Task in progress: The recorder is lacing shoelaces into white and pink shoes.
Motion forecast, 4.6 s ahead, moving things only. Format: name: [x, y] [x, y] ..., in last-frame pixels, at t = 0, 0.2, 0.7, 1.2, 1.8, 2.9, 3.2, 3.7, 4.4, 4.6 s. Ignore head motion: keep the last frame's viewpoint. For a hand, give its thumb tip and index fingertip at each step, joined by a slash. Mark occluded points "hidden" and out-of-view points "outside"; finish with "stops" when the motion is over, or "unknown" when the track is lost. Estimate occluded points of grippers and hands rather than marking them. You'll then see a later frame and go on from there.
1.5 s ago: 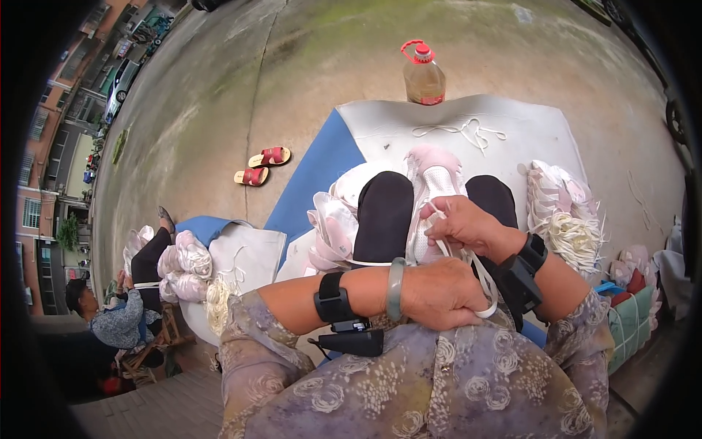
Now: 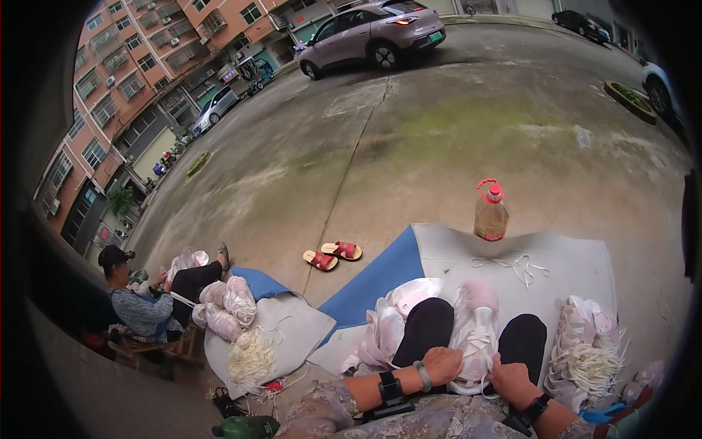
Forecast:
left hand: [462, 364]/[453, 361] [462, 361]/[452, 357] [379, 330]/[375, 331] [453, 341]/[451, 339] [465, 346]/[467, 343] [430, 342]/[435, 331] [363, 328]/[357, 327] [332, 339]/[327, 341] [294, 313]/[294, 322] [418, 360]/[412, 367]
right hand: [487, 380]/[499, 358] [484, 380]/[497, 358] [543, 364]/[539, 367] [496, 363]/[500, 353] [465, 383]/[472, 383] [507, 372]/[509, 370] [529, 364]/[531, 362] [546, 370]/[546, 367] [622, 346]/[618, 353] [514, 359]/[506, 368]

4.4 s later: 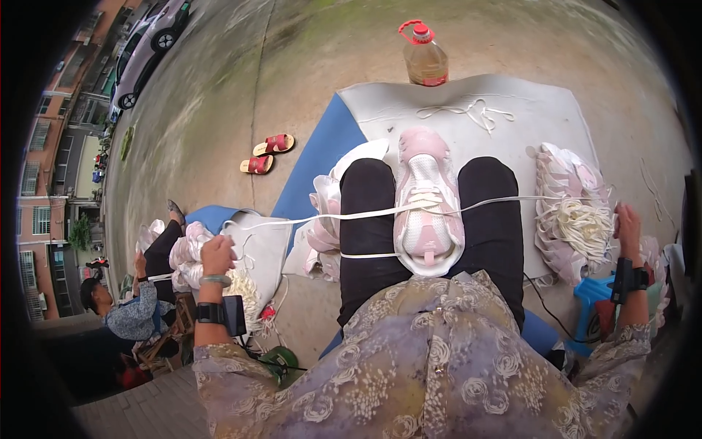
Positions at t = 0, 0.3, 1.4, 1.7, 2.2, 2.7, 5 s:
white shoelace: [426, 204] [425, 205] [425, 204] [423, 203] [428, 203] [439, 197] [436, 205]
left hand: [229, 238]/[233, 247] [369, 242]/[366, 253] [395, 218]/[395, 225] [390, 209]/[389, 215] [396, 207]/[391, 212] [415, 205]/[408, 205] [401, 218]/[393, 204]
right hand: [618, 207]/[614, 215] [490, 220]/[484, 232] [456, 205]/[462, 211] [450, 214]/[450, 210] [452, 210]/[459, 203] [465, 205]/[473, 203] [540, 242]/[545, 232]

